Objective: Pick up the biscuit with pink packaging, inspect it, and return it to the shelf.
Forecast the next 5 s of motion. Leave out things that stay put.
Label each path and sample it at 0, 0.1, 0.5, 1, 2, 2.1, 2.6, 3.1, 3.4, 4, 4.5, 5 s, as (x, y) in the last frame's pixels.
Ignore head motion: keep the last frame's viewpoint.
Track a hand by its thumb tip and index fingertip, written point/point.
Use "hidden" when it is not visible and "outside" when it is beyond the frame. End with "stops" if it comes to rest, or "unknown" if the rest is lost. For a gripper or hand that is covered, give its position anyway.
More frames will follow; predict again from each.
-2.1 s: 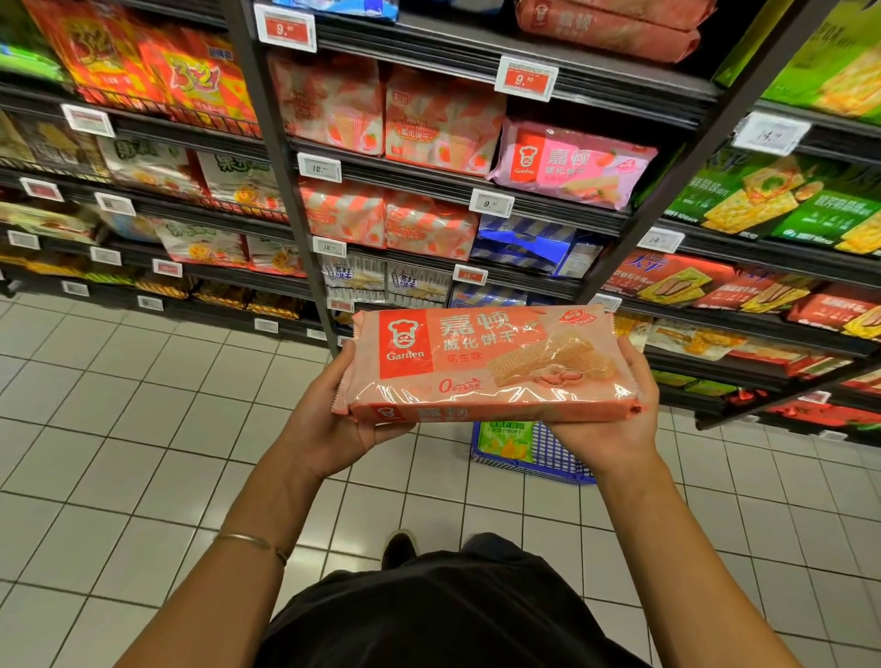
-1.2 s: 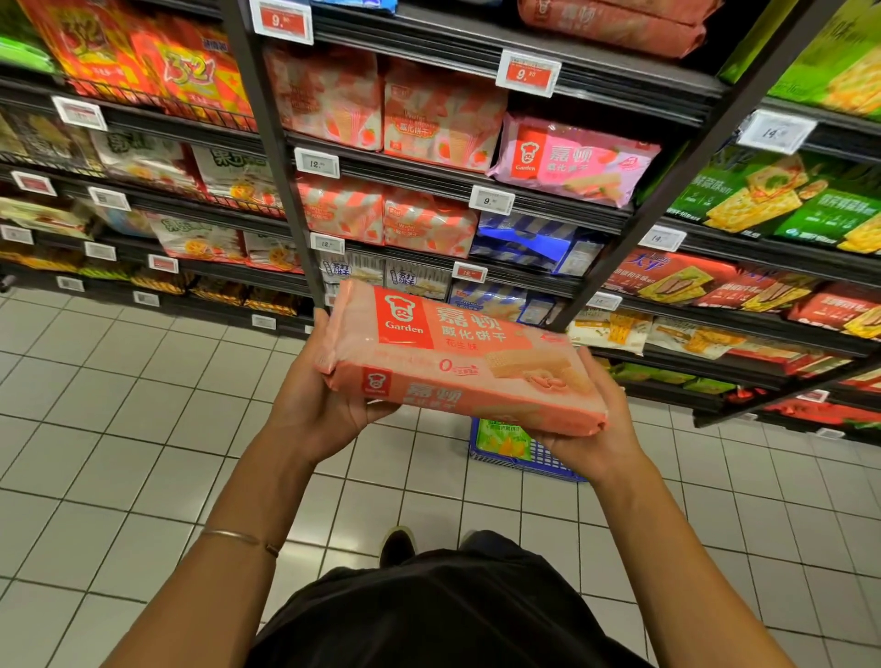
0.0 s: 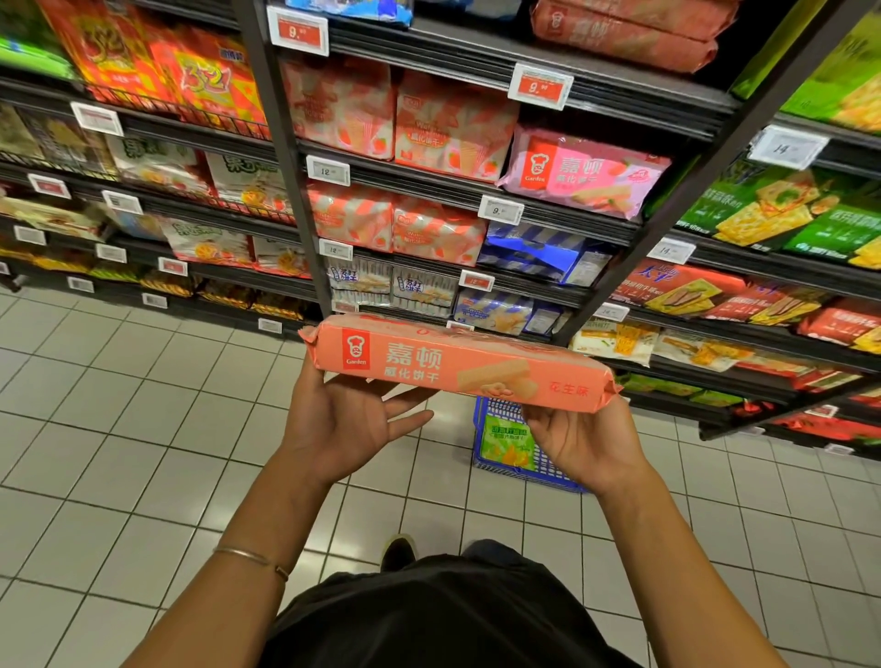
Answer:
pink Garden wafer biscuit pack: (461, 364) (461, 362) (437, 349) (467, 353) (500, 336) (501, 337) (495, 358) (488, 364) (494, 360) (528, 355) (588, 286) (617, 202)
left hand: (334, 330)/(405, 340) (332, 328)/(402, 339) (357, 307)/(375, 302) (457, 393)/(426, 309) (407, 352)/(425, 354) (407, 349)/(426, 358) (410, 355)/(432, 374) (491, 392)/(412, 318) (504, 390)/(450, 310) (531, 386)/(517, 337) (520, 308)/(536, 346) (557, 216)/(501, 180)
right hand: (566, 363)/(528, 358) (562, 362)/(527, 356) (544, 373)/(512, 375) (514, 367)/(488, 362) (533, 366)/(530, 334) (537, 365)/(531, 333) (540, 349)/(513, 337) (531, 341)/(512, 327) (524, 340)/(512, 332) (544, 335)/(529, 333) (593, 276)/(623, 271) (697, 206)/(670, 196)

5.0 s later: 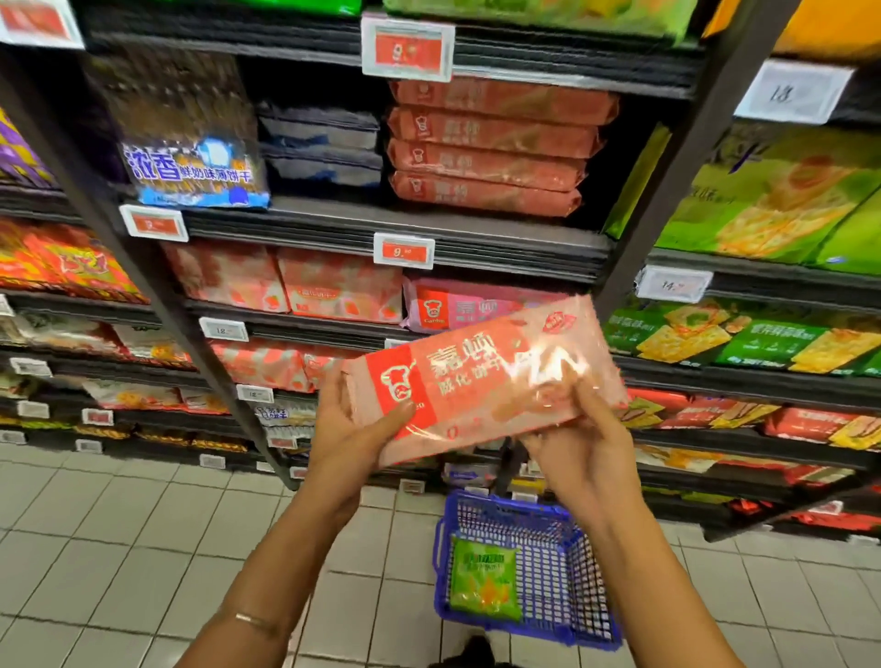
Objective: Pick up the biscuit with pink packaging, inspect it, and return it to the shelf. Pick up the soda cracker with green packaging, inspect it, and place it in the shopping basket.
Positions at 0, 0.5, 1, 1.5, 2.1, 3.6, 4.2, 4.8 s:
pink Garden wafer biscuit pack: (482, 379) (493, 300) (494, 174) (499, 189) (496, 199) stops
green Pacific soda cracker pack: (757, 196) (757, 196) (757, 196) (757, 196) (757, 196) (763, 190) (766, 195) (773, 221)
left hand: (412, 406)/(358, 362) (424, 299)/(378, 245) (424, 165)/(391, 145) (427, 170)/(407, 159) (429, 210)/(420, 188) (766, 183)/(680, 171) (751, 228)/(704, 185) (831, 248)/(738, 218)
right hand: (562, 386)/(541, 365) (577, 327)/(576, 307) (569, 203)/(574, 181) (562, 223)/(609, 204) (637, 298)/(632, 281) (848, 208)/(842, 206) (841, 208)/(832, 200) (845, 204)/(827, 196)

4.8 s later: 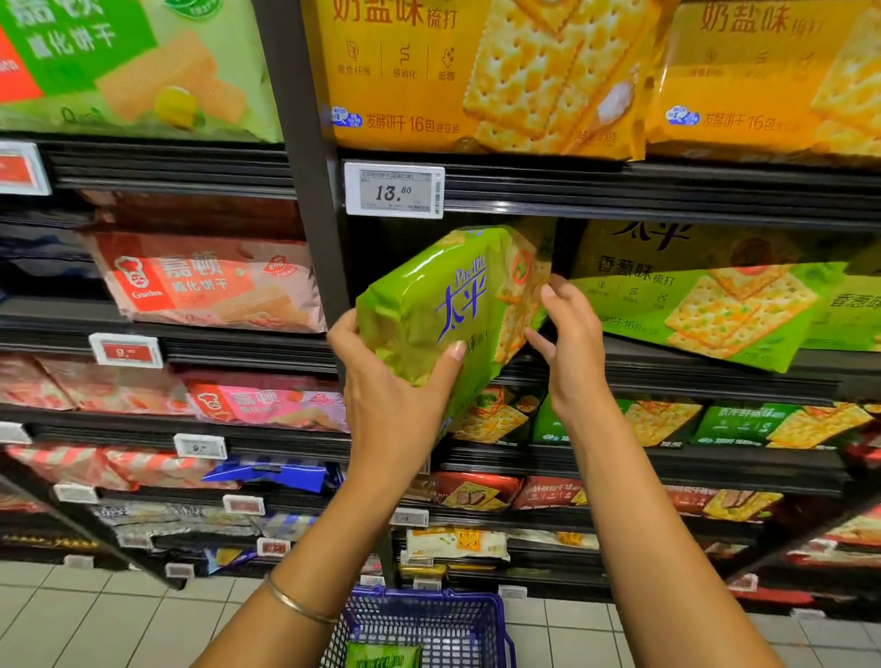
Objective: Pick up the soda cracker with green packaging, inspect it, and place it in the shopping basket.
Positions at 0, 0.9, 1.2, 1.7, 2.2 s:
green Pacific soda cracker pack: (457, 310) (422, 516) (408, 573) (278, 655) outside
left hand: (464, 347)/(384, 315) (317, 520)/(348, 507) (273, 549)/(322, 549) (137, 608)/(209, 615) outside
right hand: (539, 288)/(539, 276) (536, 450)/(512, 446) (515, 510)/(513, 518) (410, 571)/(401, 609) outside

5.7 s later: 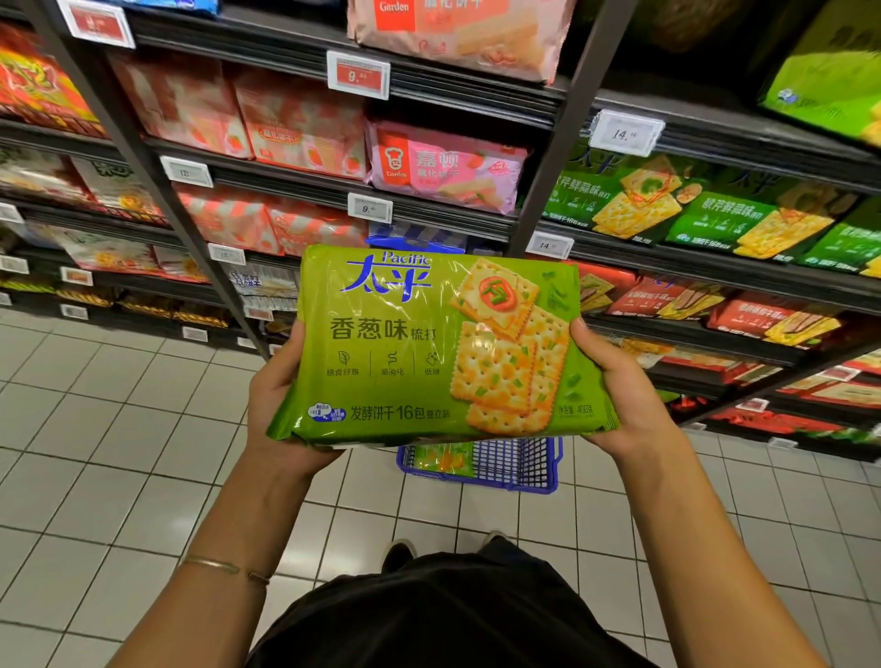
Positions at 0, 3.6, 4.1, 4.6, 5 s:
green Pacific soda cracker pack: (443, 347) hidden hidden (447, 329) (465, 282)

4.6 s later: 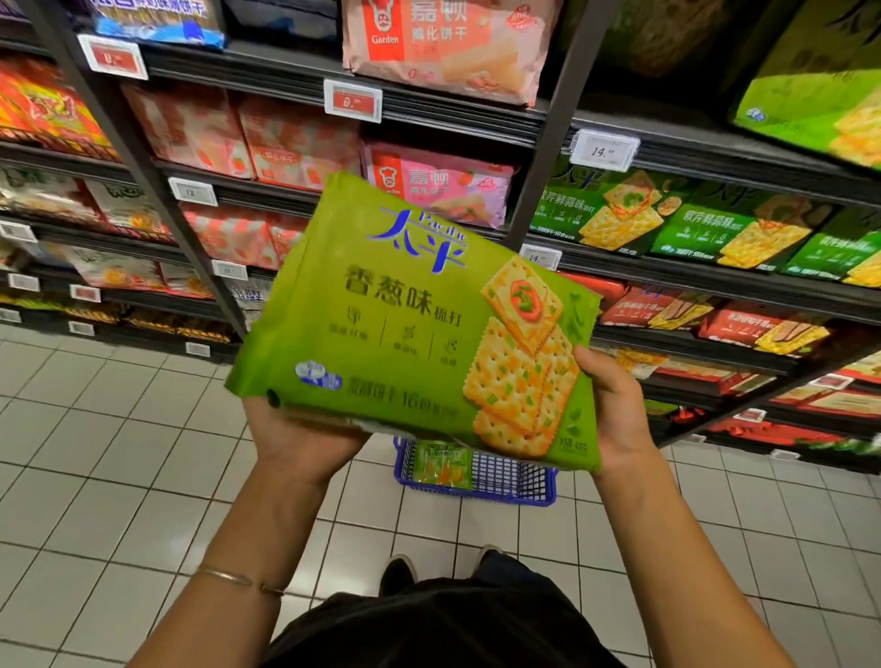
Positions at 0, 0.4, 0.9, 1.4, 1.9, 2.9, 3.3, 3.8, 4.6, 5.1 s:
green Pacific soda cracker pack: (427, 328) (446, 286) (428, 325) (449, 343) (457, 359) (409, 323) (401, 308) (393, 294) (383, 298) (398, 286)
left hand: (319, 322)/(342, 311) (289, 313)/(373, 291) (352, 323)/(355, 295) (365, 305)/(392, 290) (323, 291)/(416, 300) (348, 313)/(368, 293) (349, 313)/(356, 278) (360, 311)/(351, 265) (362, 316)/(341, 262) (408, 345)/(372, 281)
right hand: (566, 348)/(526, 328) (545, 328)/(525, 296) (615, 289)/(529, 306) (512, 328)/(481, 332) (521, 324)/(471, 335) (503, 321)/(464, 316) (486, 343)/(463, 317) (495, 346)/(466, 320) (503, 356)/(487, 341) (492, 325)/(456, 321)

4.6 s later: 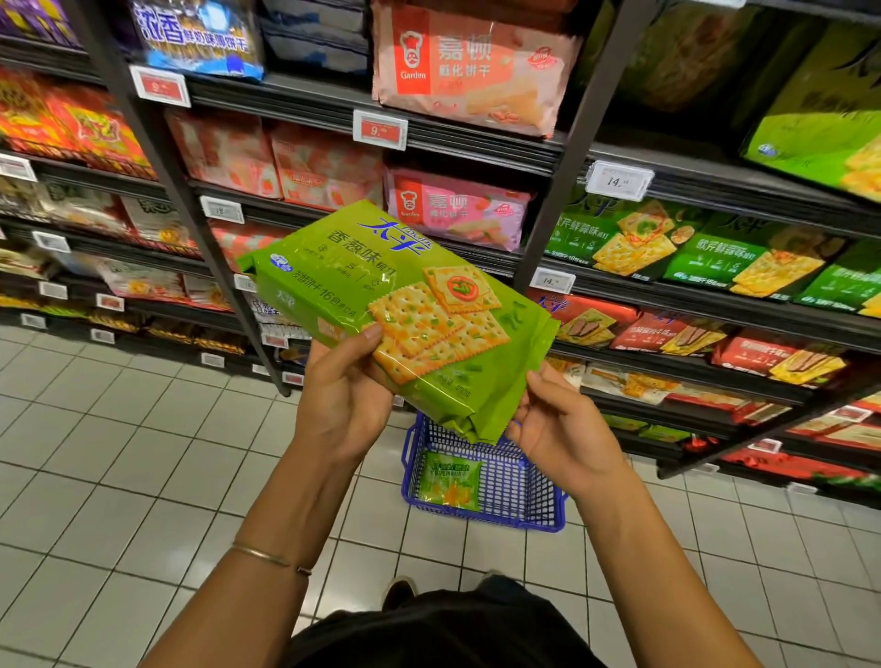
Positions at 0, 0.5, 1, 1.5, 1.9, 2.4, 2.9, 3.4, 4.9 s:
green Pacific soda cracker pack: (406, 317) (420, 306) (490, 348) (488, 370) (484, 362) (484, 359) (454, 372) (439, 375) (455, 366)
left hand: (387, 333)/(368, 282) (430, 363)/(396, 301) (350, 313)/(403, 334) (377, 325)/(388, 341) (358, 320)/(366, 333) (367, 327)/(373, 337) (338, 323)/(383, 338) (321, 335)/(371, 349) (337, 345)/(341, 348)
right hand: (520, 376)/(504, 361) (510, 347)/(474, 341) (579, 344)/(560, 328) (576, 359)/(561, 341) (576, 355)/(559, 339) (572, 349)/(553, 332) (557, 329)/(526, 327) (536, 344)/(526, 340) (571, 354)/(547, 350)

